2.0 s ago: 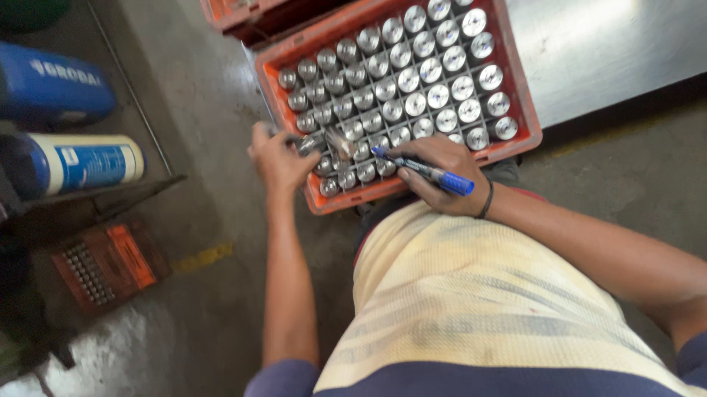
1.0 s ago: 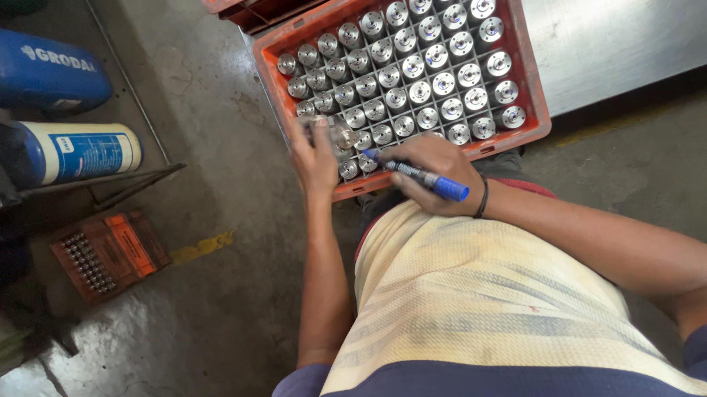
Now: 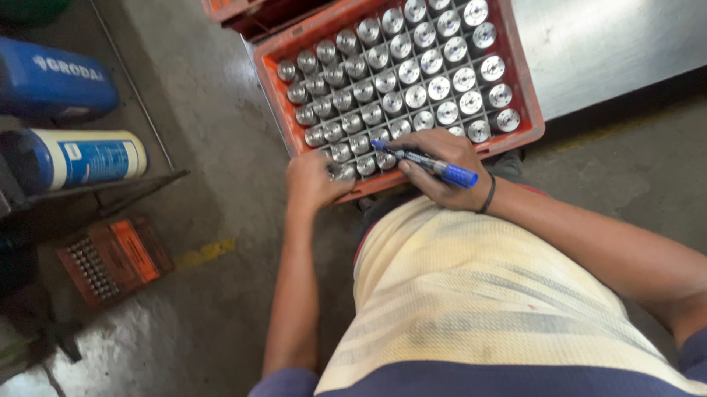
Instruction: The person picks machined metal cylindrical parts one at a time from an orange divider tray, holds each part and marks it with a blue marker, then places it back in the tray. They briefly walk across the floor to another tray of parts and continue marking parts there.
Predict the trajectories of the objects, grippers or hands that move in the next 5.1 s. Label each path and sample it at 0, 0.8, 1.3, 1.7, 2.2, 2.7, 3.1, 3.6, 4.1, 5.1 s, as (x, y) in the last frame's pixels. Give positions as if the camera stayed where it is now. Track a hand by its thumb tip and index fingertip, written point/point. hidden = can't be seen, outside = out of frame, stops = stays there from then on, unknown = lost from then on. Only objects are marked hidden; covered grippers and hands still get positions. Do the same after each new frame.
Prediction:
blue marker: (428, 163) (416, 180) (427, 164) (438, 162) (426, 177) (442, 160) (460, 149) (476, 156) (479, 171) (469, 164)
machined metal cylinder: (330, 171) (352, 154) (345, 164) (340, 171) (332, 181) stops
machined metal cylinder: (346, 172) (346, 172) (346, 172) (346, 157) (363, 146) (357, 168) stops
machined metal cylinder: (380, 138) (380, 138) (380, 138) (380, 138) (380, 138) (380, 138) (380, 138) (380, 138) (361, 128) (370, 146)
left hand: (349, 180)/(332, 169) (340, 136)/(350, 128) (355, 176)/(345, 163) (358, 166)/(343, 150) (343, 122)/(366, 119) (367, 175)/(356, 155) (377, 172)/(376, 162) (377, 165)/(363, 152) (359, 128)/(354, 101) (383, 152)/(368, 133)
right hand: (405, 167)/(396, 147) (392, 192)/(381, 175) (406, 167)/(397, 146) (413, 164)/(404, 143) (401, 188)/(392, 170) (417, 160)/(410, 142) (434, 148)/(428, 128) (451, 154)/(446, 133) (449, 171)/(445, 151) (447, 163)/(444, 142)

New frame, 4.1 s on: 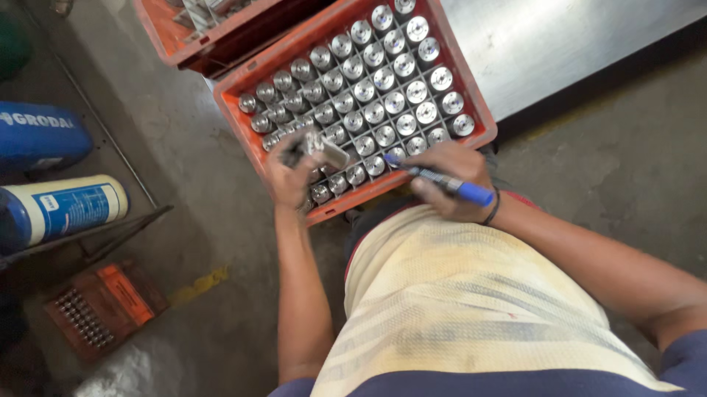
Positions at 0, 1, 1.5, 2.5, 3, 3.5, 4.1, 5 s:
blue marker: (440, 179) (430, 173) (433, 180) (455, 155) (489, 142) (455, 198) (459, 191) (482, 156)
machined metal cylinder: (326, 150) (339, 164) hidden hidden hidden (350, 156) stops
machined metal cylinder: (365, 146) (365, 146) (341, 142) (363, 157) hidden hidden hidden hidden
machined metal cylinder: (384, 136) (384, 136) (384, 136) (384, 136) (379, 143) (393, 152) (398, 151) hidden
left hand: (323, 151)/(316, 125) (353, 168)/(336, 152) (356, 140)/(336, 129) (378, 171)/(352, 147) (390, 162)/(367, 149) (378, 135)/(408, 135) (390, 139)/(388, 123) (392, 134)/(364, 123)
right hand: (412, 182)/(406, 164) (410, 174)/(404, 155) (411, 180)/(404, 161) (434, 153)/(426, 136) (467, 143)/(458, 128) (437, 200)/(429, 178) (445, 189)/(434, 171) (460, 156)/(451, 139)

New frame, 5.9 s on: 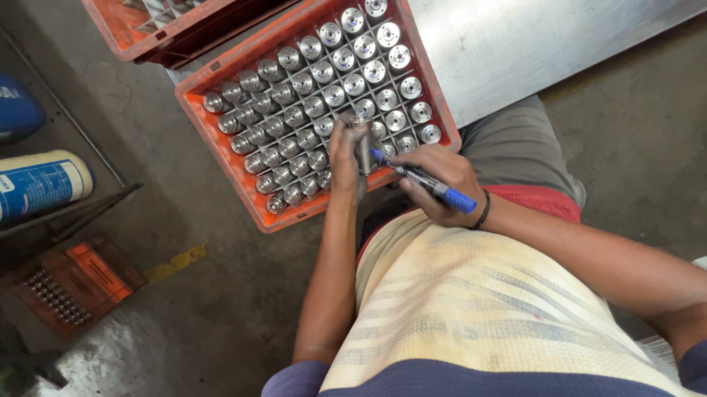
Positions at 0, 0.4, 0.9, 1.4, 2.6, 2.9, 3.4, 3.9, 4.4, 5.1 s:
blue marker: (424, 181) (423, 182) (431, 176) (415, 187) (405, 188) (419, 179) (417, 163) (422, 159) (391, 192) (406, 165)
machined metal cylinder: (362, 147) (346, 125) (341, 119) stops
machined metal cylinder: (334, 96) (334, 96) (315, 104) (359, 145) (338, 110) (331, 99) stops
machined metal cylinder: (323, 72) (323, 72) (323, 72) (323, 72) (320, 114) (358, 134) (321, 92) (319, 78) stops
machined metal cylinder: (309, 47) (309, 47) (309, 47) (309, 47) (309, 47) (309, 47) (309, 47) (302, 57) (342, 124) (303, 51)
left hand: (360, 125)/(360, 115) (357, 133)/(336, 112) (320, 114)/(301, 97) (347, 123)/(352, 117) (298, 95)/(324, 87) (342, 110)/(363, 109) (335, 96)/(316, 87) (315, 71)/(289, 53) (321, 107)/(346, 106) (323, 86)/(285, 60)
right hand: (401, 189)/(393, 170) (406, 183)/(398, 164) (410, 179)/(404, 159) (396, 193)/(387, 175) (390, 182)/(382, 164) (394, 184)/(387, 164) (397, 163)/(390, 142) (404, 159)/(398, 136) (378, 185)/(369, 164) (387, 162)/(381, 143)

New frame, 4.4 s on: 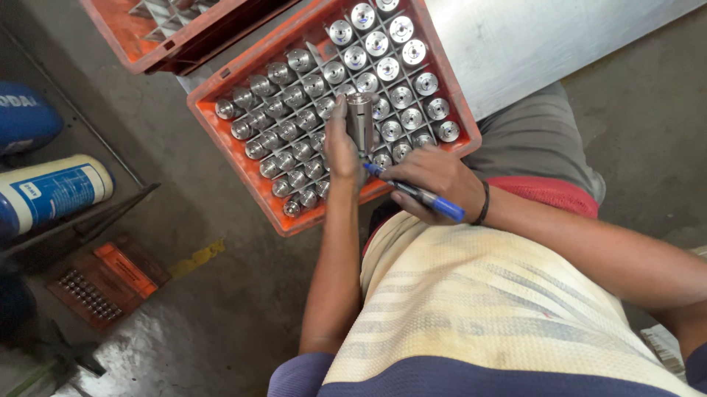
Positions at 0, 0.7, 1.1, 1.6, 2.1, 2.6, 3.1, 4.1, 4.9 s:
blue marker: (414, 191) (428, 161) (428, 156) (409, 186) (414, 175) (421, 159) (402, 174) (416, 165) (426, 159)
machined metal cylinder: (360, 121) (315, 45) stops
machined metal cylinder: (299, 61) (299, 61) (288, 73) (365, 131) (345, 124) (293, 59) stops
machined metal cylinder: (314, 85) (314, 85) (314, 85) (314, 85) (314, 85) (312, 86) (335, 120) (305, 87) (307, 85)
machined metal cylinder: (326, 107) (326, 107) (326, 107) (326, 107) (326, 107) (326, 107) (326, 107) (326, 107) (310, 142)
left hand: (336, 103)/(362, 100) (338, 81)/(297, 55) (297, 84)/(278, 77) (337, 102)/(379, 110) (333, 104)/(348, 96) (320, 92)/(295, 81) (315, 103)/(344, 94) (307, 98)/(297, 89) (288, 127)/(325, 130)
right hand: (400, 184)/(390, 163) (408, 159)/(401, 140) (407, 155)/(401, 134) (393, 183)/(385, 166) (394, 174)/(386, 156) (400, 162)/(393, 144) (385, 176)/(375, 153) (396, 166)/(388, 146) (404, 160)/(397, 140)

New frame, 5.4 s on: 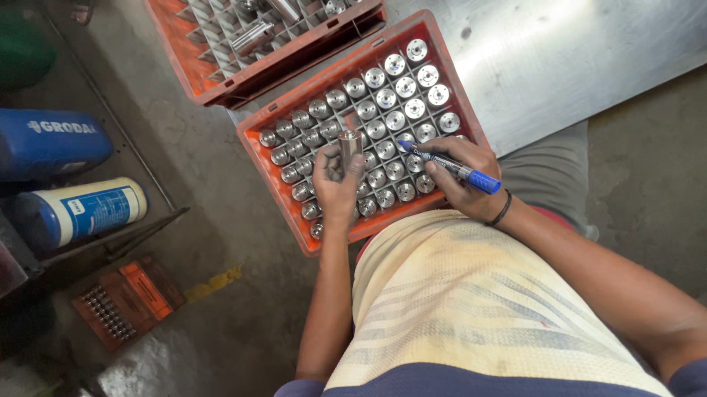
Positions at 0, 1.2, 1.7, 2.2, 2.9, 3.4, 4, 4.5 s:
blue marker: (450, 165) (454, 161) (428, 184) (424, 202) (429, 197) (413, 203) (420, 195) (409, 217)
machined metal cylinder: (350, 151) (360, 137) stops
machined metal cylinder: hidden hidden hidden hidden (326, 147) (365, 164) (342, 146) (342, 145)
left hand: (359, 158)/(346, 152) (371, 146)/(350, 145) (361, 126)/(378, 129) (365, 137)/(373, 133) (332, 150)/(316, 133) (354, 143)/(364, 140) (347, 154)/(335, 140) (334, 148)/(354, 144)
right hand: (427, 164)/(423, 148) (435, 159)/(430, 144) (408, 193)/(401, 177) (409, 201)/(402, 185) (406, 200)/(399, 182) (396, 213)/(386, 197) (402, 198)/(395, 180) (395, 216)/(385, 202)

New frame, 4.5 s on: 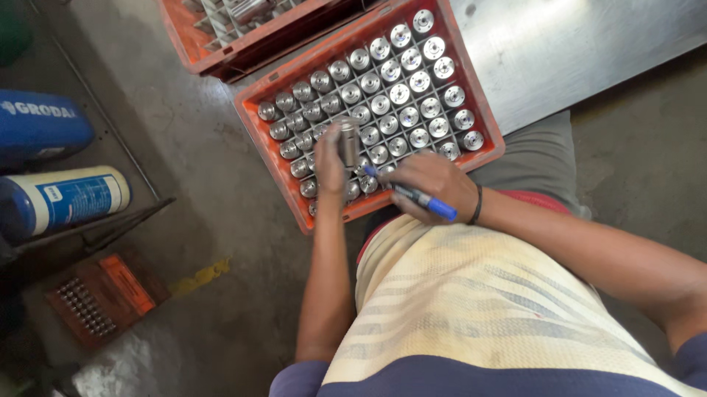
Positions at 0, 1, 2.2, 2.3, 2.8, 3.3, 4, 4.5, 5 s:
blue marker: (411, 192) (437, 171) (430, 189) (436, 178) (440, 170) (427, 174) (407, 178) (397, 161) (406, 152)
machined metal cylinder: hidden hidden (375, 151) (363, 141) (331, 153) stops
machined metal cylinder: (322, 133) (322, 133) (322, 133) (322, 133) (322, 133) (319, 130) (348, 154) (324, 140) (326, 138)
machined metal cylinder: (313, 111) (313, 111) (313, 111) (313, 111) (313, 111) (313, 111) (313, 111) (313, 111) (297, 119)
left hand: (333, 126)/(353, 123) (366, 150)/(343, 133) (364, 129)/(373, 127) (368, 129)/(365, 136) (342, 165)/(312, 150) (335, 135)/(307, 124) (329, 131)/(348, 128) (336, 139)/(317, 126) (311, 117)/(295, 109)
right hand: (396, 192)/(387, 177) (417, 172)/(411, 156) (412, 188)/(404, 172) (416, 179)/(407, 163) (422, 171)/(414, 155) (408, 177)/(400, 161) (388, 190)/(378, 174) (381, 167)/(373, 149) (384, 156)/(377, 139)

